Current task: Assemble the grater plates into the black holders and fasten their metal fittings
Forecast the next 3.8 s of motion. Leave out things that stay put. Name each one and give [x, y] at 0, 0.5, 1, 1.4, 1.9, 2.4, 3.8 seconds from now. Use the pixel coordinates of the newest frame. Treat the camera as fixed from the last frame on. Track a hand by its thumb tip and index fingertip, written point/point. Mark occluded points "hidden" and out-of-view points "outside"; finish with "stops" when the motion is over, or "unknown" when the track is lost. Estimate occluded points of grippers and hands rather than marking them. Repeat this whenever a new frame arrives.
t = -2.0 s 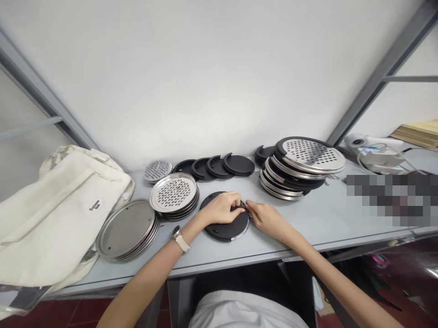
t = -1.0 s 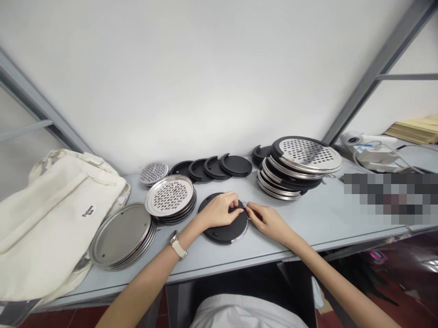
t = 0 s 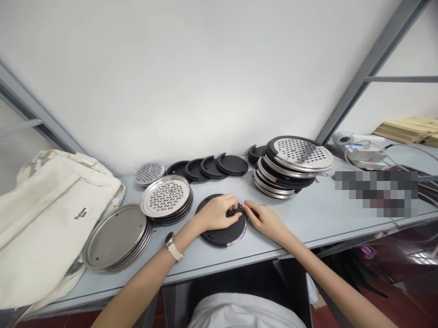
left hand: [239, 214]/[235, 212] [240, 214]/[235, 213] [240, 215]/[235, 213] [240, 215]/[235, 213] [240, 215]/[235, 214] [240, 214]/[235, 212] [241, 211]/[245, 206]

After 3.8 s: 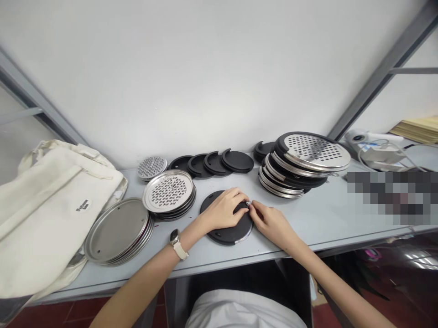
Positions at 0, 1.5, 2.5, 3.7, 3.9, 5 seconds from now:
left hand: [246, 209]/[251, 204] [244, 204]/[246, 203] [247, 211]/[249, 210] [246, 213]/[244, 211] [246, 212]/[245, 210] [241, 204]/[246, 199]
right hand: [250, 207]/[251, 214] [255, 206]/[266, 216] [252, 207]/[252, 214] [250, 209]/[253, 218] [250, 209]/[254, 218] [249, 211]/[256, 219]

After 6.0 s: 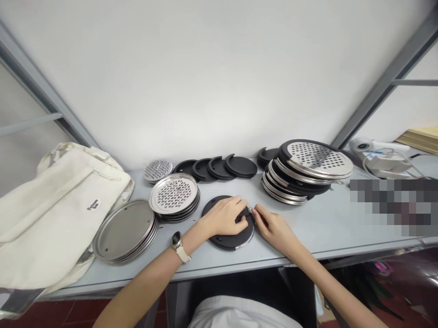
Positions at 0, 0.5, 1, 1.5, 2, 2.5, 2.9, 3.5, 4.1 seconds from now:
right hand: [254, 214]/[256, 221] [253, 215]/[254, 222] [253, 215]/[256, 225] [254, 213]/[252, 211] [253, 214]/[250, 215] [252, 216]/[254, 217] [251, 215]/[252, 216] [252, 216]/[252, 216] [253, 215]/[255, 217]

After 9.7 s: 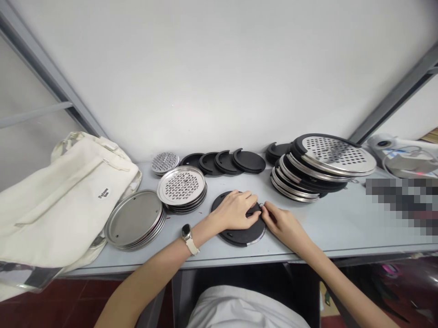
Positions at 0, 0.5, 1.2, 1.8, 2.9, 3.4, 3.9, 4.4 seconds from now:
left hand: [259, 212]/[254, 209] [256, 209]/[253, 208] [257, 212]/[253, 210] [258, 213]/[254, 209] [259, 212]/[260, 207] [259, 211]/[262, 204] stops

